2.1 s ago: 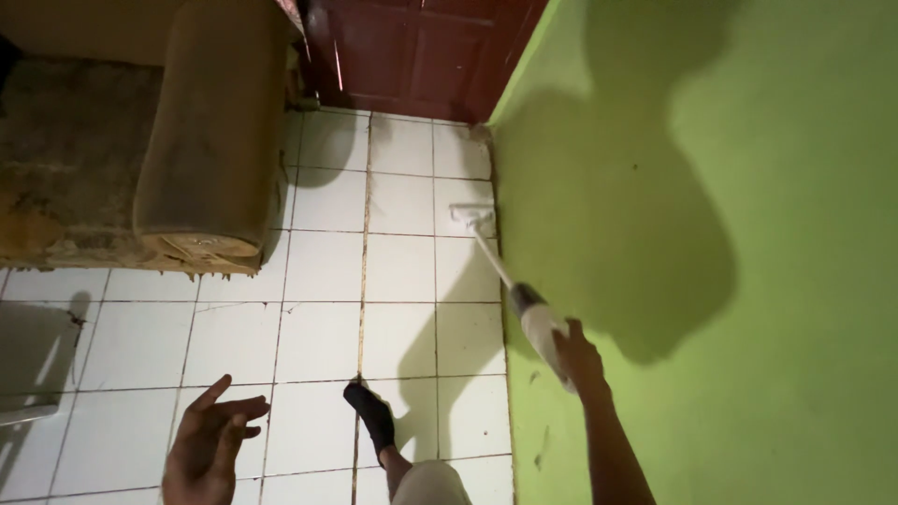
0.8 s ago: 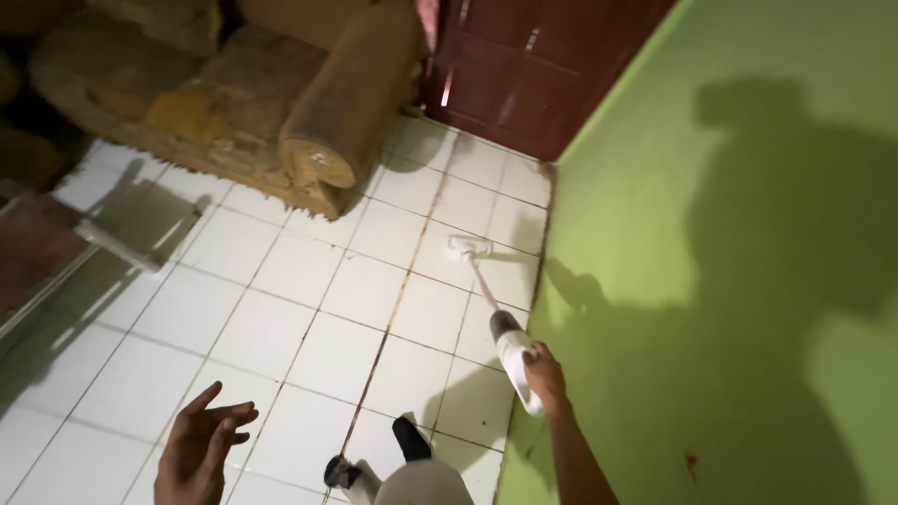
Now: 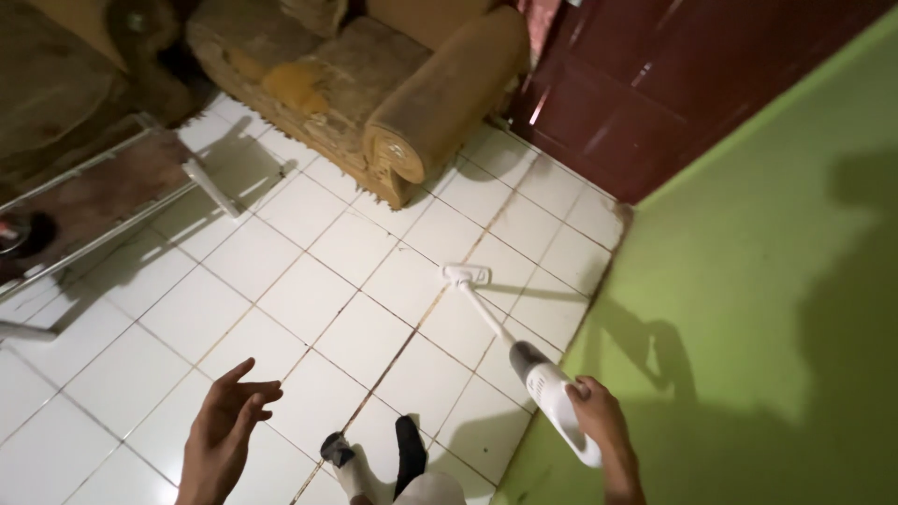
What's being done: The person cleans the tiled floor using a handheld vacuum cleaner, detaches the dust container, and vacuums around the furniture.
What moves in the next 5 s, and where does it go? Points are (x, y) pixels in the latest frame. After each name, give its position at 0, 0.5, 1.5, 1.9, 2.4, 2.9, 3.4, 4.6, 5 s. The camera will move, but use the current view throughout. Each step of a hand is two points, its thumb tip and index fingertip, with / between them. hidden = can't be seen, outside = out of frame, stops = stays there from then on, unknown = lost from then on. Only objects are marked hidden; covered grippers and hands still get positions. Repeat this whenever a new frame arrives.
white stick vacuum cleaner: (523, 356) (484, 318) (383, 254) (363, 204) (314, 131) (284, 101) (217, 79) (288, 107) (282, 125)
left hand: (261, 394)/(252, 362) (217, 409)/(205, 379) (82, 315)/(74, 293) (44, 294)/(30, 279) (64, 168)/(48, 163) (59, 144)/(46, 141) outside (54, 139)/(40, 139) (68, 161)/(48, 161)
right hand: (568, 388)/(578, 380) (524, 347)/(529, 338) (421, 267)/(435, 260) (395, 217)/(405, 208) (340, 142)/(350, 136) (308, 107)/(319, 102) (241, 88)/(253, 86) (320, 96)/(325, 94) (313, 131)/(317, 126)

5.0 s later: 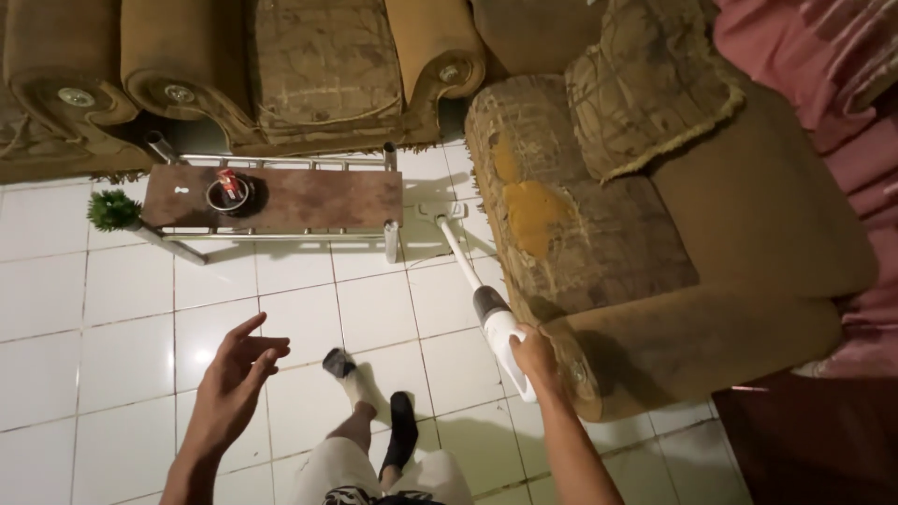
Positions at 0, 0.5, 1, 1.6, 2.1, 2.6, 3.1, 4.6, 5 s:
white stick vacuum cleaner: (488, 302) (507, 366) (456, 410) (376, 484) (345, 375) (328, 330) (296, 326) outside (289, 440)
left hand: (273, 350)/(262, 315) (265, 370)/(255, 334) (144, 468)/(146, 420) outside outside outside outside outside outside
right hand: (512, 337)/(519, 327) (546, 397)/(553, 385) (488, 454)/(496, 439) outside (372, 414)/(386, 396) (362, 364)/(375, 347) (326, 357)/(341, 337) outside (305, 487)/(327, 472)

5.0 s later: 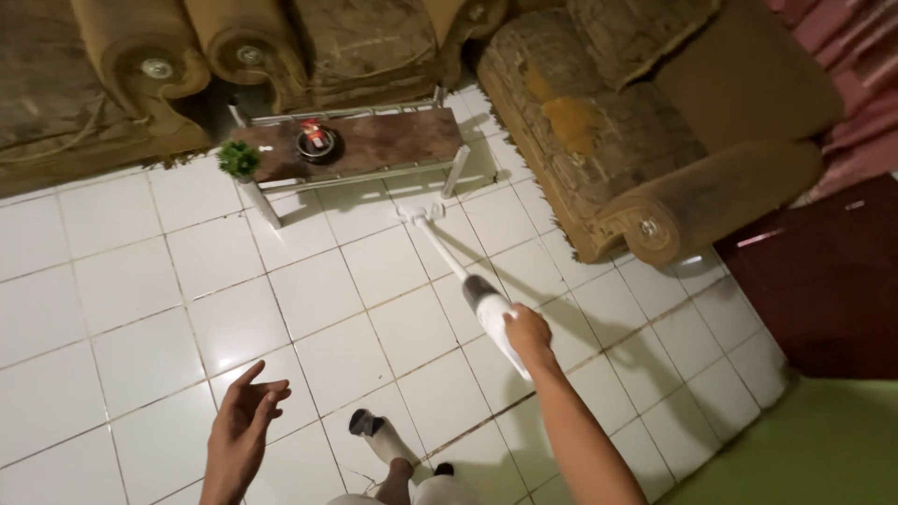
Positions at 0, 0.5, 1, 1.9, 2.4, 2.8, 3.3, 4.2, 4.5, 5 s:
white stick vacuum cleaner: (477, 290) (569, 400) (542, 367) (462, 412) outside (355, 419) outside outside outside outside
left hand: (273, 392)/(262, 364) (320, 393)/(310, 366) (302, 490)/(291, 448) outside outside outside outside outside outside outside
right hand: (506, 315)/(513, 306) (623, 442)/(628, 430) (560, 402)/(570, 391) (489, 452)/(499, 431) outside (389, 460)/(397, 434) outside outside outside outside

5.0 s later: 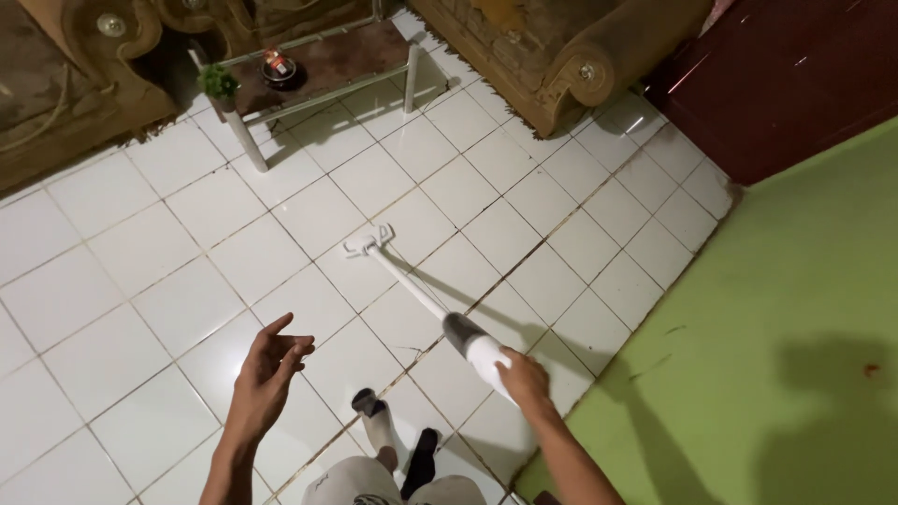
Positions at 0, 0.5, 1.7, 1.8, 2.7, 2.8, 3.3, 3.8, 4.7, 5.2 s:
white stick vacuum cleaner: (460, 331) (547, 335) (588, 312) (580, 293) (577, 378) (576, 358) (585, 398) (603, 452) outside (573, 497)
left hand: (300, 344)/(290, 317) (308, 290)/(300, 270) (401, 242)/(388, 224) (407, 239)/(395, 222) (364, 286)/(360, 264) (358, 287)/(355, 264) (367, 293)/(366, 267) (364, 315)/(365, 291) (370, 345)/(373, 319) (377, 401)/(384, 364)
right hand: (498, 365)/(503, 349) (598, 358)/(605, 352) (624, 341)/(632, 342) (609, 323)/(611, 323) (606, 415)/(612, 416) (598, 395)/(602, 395) (608, 445)/(617, 444) outside/(624, 495) outside outside

